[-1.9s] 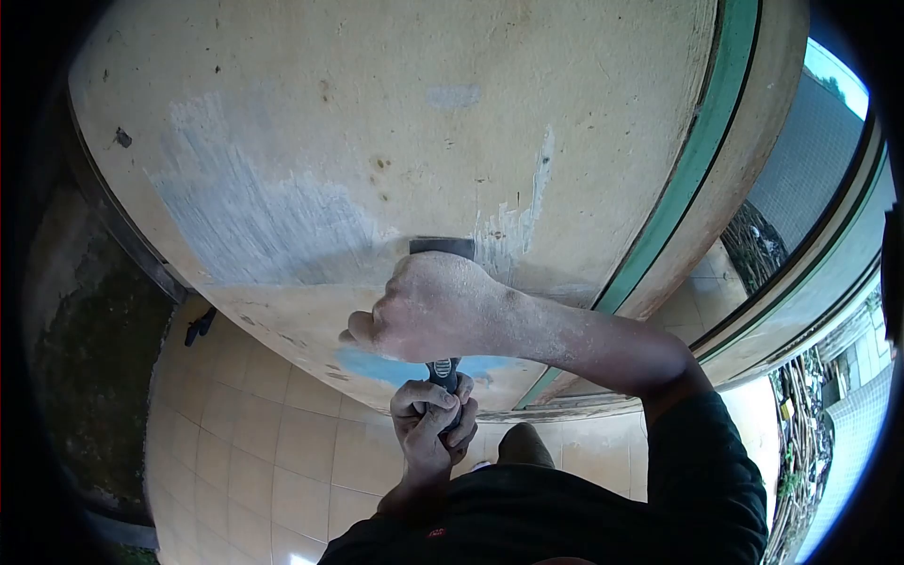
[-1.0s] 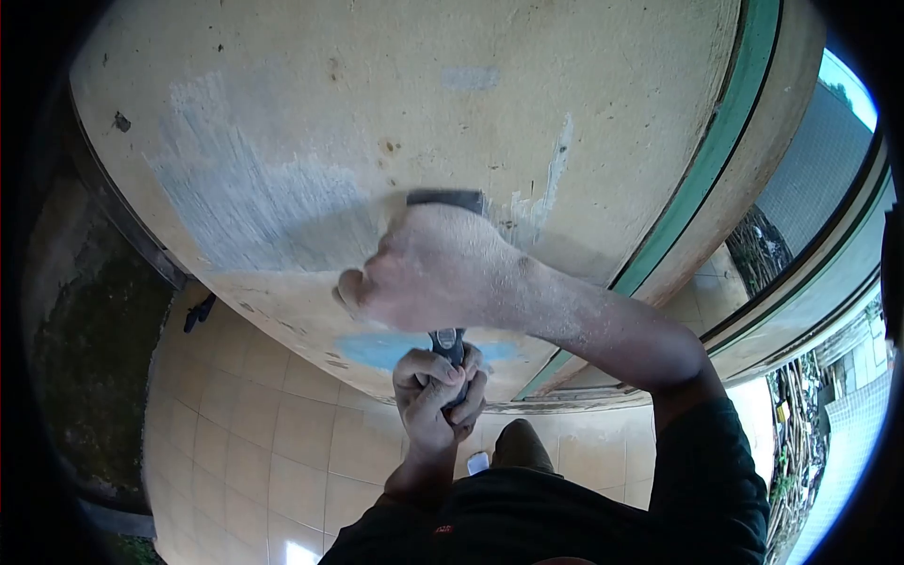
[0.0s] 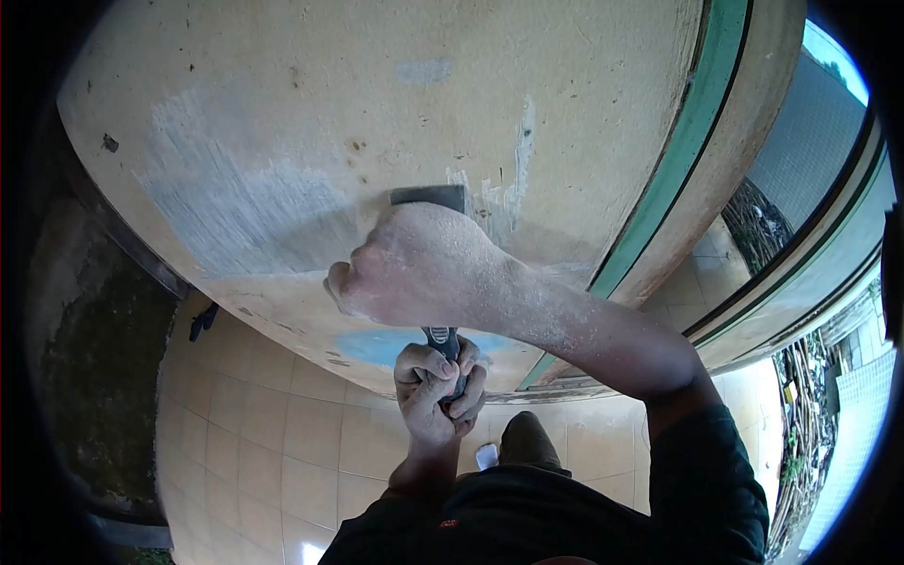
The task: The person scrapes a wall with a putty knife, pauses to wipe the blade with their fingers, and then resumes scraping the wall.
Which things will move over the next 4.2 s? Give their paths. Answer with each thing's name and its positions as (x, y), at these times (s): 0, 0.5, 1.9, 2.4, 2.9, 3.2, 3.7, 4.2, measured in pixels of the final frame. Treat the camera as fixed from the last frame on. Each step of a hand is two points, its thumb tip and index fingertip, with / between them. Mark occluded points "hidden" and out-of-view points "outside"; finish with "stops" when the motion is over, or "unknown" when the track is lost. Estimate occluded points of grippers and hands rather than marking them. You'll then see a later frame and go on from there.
putty knife with black and red handle: (438, 307) (431, 323) (441, 313) (455, 333) (452, 303) (456, 328) (443, 295) (458, 329)
left hand: (442, 369)/(442, 371) (436, 375)/(435, 376) (452, 370)/(449, 371) (466, 388)/(463, 387) (460, 356)/(458, 358) (471, 384)/(471, 383) (451, 356)/(451, 358) (470, 386)/(470, 385)
right hand: (382, 278)/(397, 276) (375, 292)/(391, 292) (376, 294)/(397, 289) (375, 300)/(415, 304) (400, 276)/(416, 274) (392, 302)/(419, 306) (364, 270)/(406, 278) (381, 294)/(420, 304)

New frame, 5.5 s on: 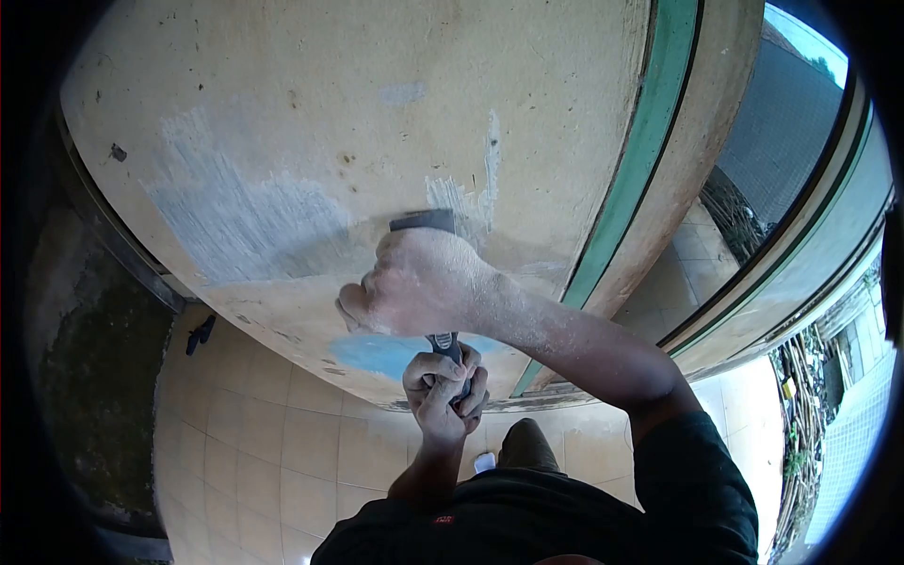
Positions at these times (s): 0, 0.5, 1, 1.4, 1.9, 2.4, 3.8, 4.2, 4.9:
putty knife with black and red handle: (439, 316) (431, 305) (428, 299) (428, 306) (452, 313) (463, 313) (456, 329) (448, 322) (445, 322)
left hand: (455, 372)/(454, 370) (452, 352)/(454, 351) (450, 352)/(449, 351) (455, 360)/(454, 359) (468, 364)/(468, 366) (483, 371)/(483, 370) (464, 378)/(464, 380) (459, 367)/(459, 368) (454, 371)/(454, 372)
right hand: (371, 293)/(397, 290) (381, 285)/(395, 281) (373, 279)/(392, 278) (369, 290)/(389, 286) (397, 291)/(421, 286) (396, 294)/(422, 292) (391, 307)/(422, 308) (403, 296)/(419, 295) (396, 297)/(410, 294)

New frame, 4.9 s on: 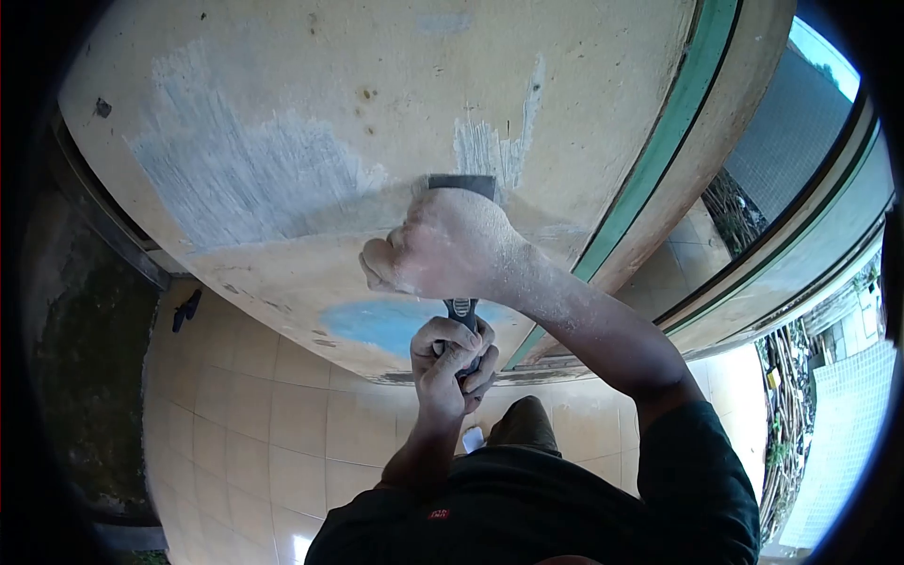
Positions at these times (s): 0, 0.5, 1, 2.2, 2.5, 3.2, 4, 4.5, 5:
putty knife with black and red handle: (460, 285) (460, 286) (460, 264) (432, 443) (425, 463) (385, 379) (504, 350) (548, 404) (564, 381)
left hand: (469, 339)/(470, 341) (471, 347)/(472, 348) (468, 330)/(468, 333) (410, 461)/(430, 454) (412, 461)/(411, 469) (361, 402)/(387, 389) (454, 366)/(441, 349) (589, 413)/(616, 397) (577, 392)/(569, 368)
right hand: (406, 258)/(423, 254) (373, 243)/(415, 247) (372, 230)/(415, 231) (519, 384)/(496, 380) (481, 394)/(456, 388) (438, 393)/(426, 376) (504, 374)/(481, 361) (557, 436)/(538, 415) (578, 415)/(560, 408)

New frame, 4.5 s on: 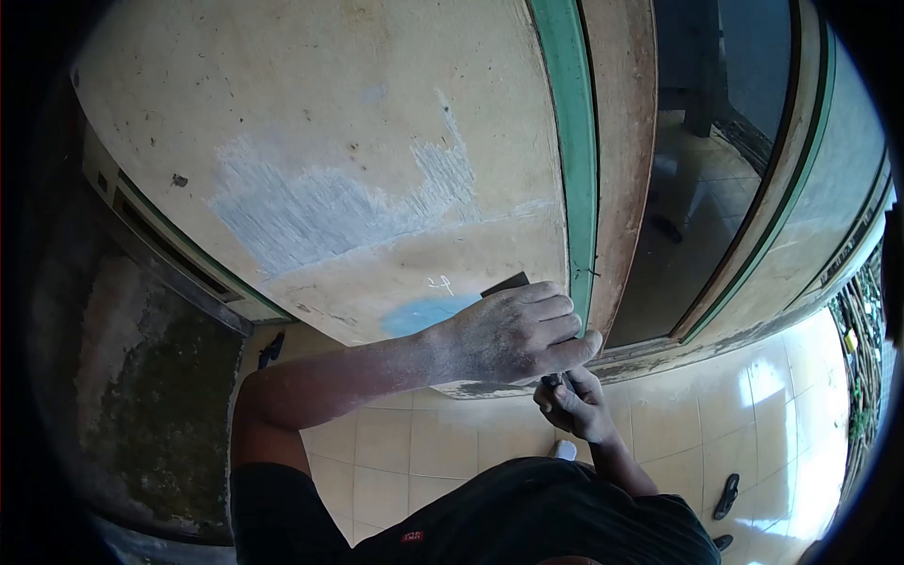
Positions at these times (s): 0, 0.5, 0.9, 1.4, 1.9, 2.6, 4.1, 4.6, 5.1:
putty knife with black and red handle: (537, 353) (553, 334) (480, 258) (458, 256) (464, 259) (470, 252) (466, 250) (473, 247) (475, 260)
left hand: (567, 355)/(587, 336) (570, 344)/(556, 321) (515, 251)/(496, 248) (492, 255)/(477, 255) (500, 257)/(483, 252) (498, 239)/(483, 244) (502, 240)/(486, 245) (514, 240)/(497, 240) (512, 245)/(492, 250)
right hand: (558, 390)/(542, 372) (567, 363)/(554, 360) (493, 290)/(477, 274) (455, 284)/(449, 271) (466, 288)/(457, 287) (472, 280)/(462, 279) (470, 282)/(464, 286) (475, 280)/(467, 279) (479, 295)/(471, 288)

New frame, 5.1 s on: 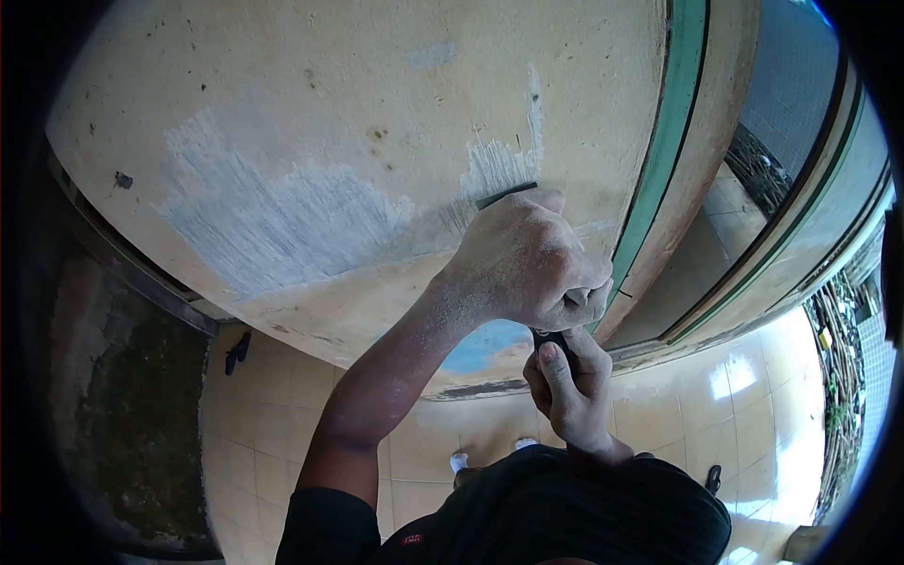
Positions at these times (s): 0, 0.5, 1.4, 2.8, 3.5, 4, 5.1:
putty knife with black and red handle: (538, 299) (524, 275) (532, 281) (534, 265) (520, 327) (519, 289) (510, 305)
left hand: (584, 281)/(565, 290) (565, 257)/(551, 270) (577, 265)/(553, 266) (596, 258)/(552, 252) (565, 324)/(541, 324) (566, 286)/(538, 289) (557, 288)/(535, 288)
right hand: (545, 344)/(531, 334) (529, 318)/(512, 302) (538, 322)/(522, 297) (541, 304)/(526, 295) (521, 366)/(512, 346) (522, 325)/(507, 316) (514, 334)/(499, 313)

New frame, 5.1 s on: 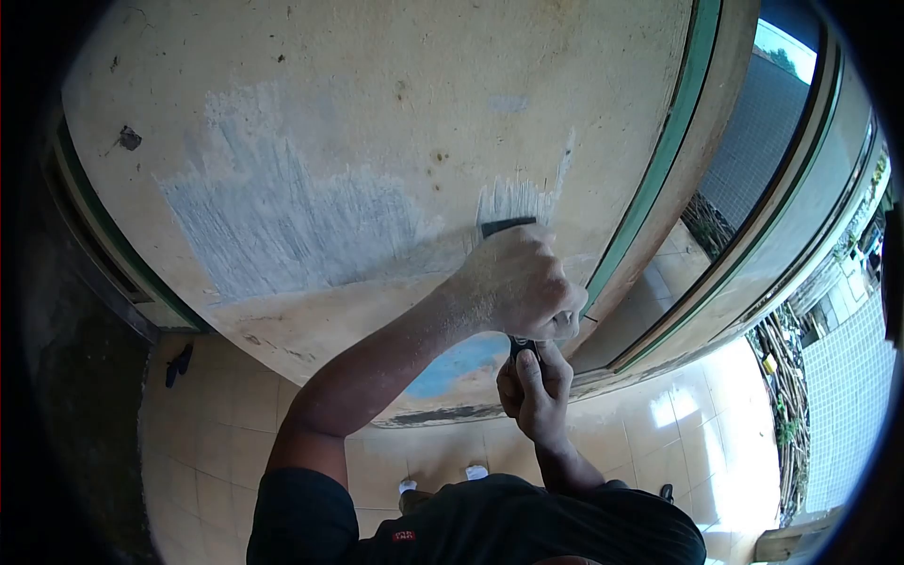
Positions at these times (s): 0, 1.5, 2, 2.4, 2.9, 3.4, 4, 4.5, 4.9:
putty knife with black and red handle: (520, 318) (542, 345) (504, 328) (504, 300) (501, 332) (507, 325) (506, 315) (509, 294) (509, 315)
left hand: (557, 305)/(541, 304) (570, 344)/(556, 344) (531, 334)/(515, 324) (526, 320)/(512, 312) (526, 338)/(509, 324) (537, 337)/(518, 331) (532, 318)/(517, 314) (535, 294)/(516, 296) (542, 316)/(523, 313)
right hand: (526, 342)/(510, 324) (564, 376)/(538, 363) (510, 358)/(497, 368) (512, 338)/(495, 346) (513, 356)/(499, 370) (517, 359)/(500, 368) (516, 352)/(498, 360) (515, 334)/(497, 345) (518, 352)/(502, 362)

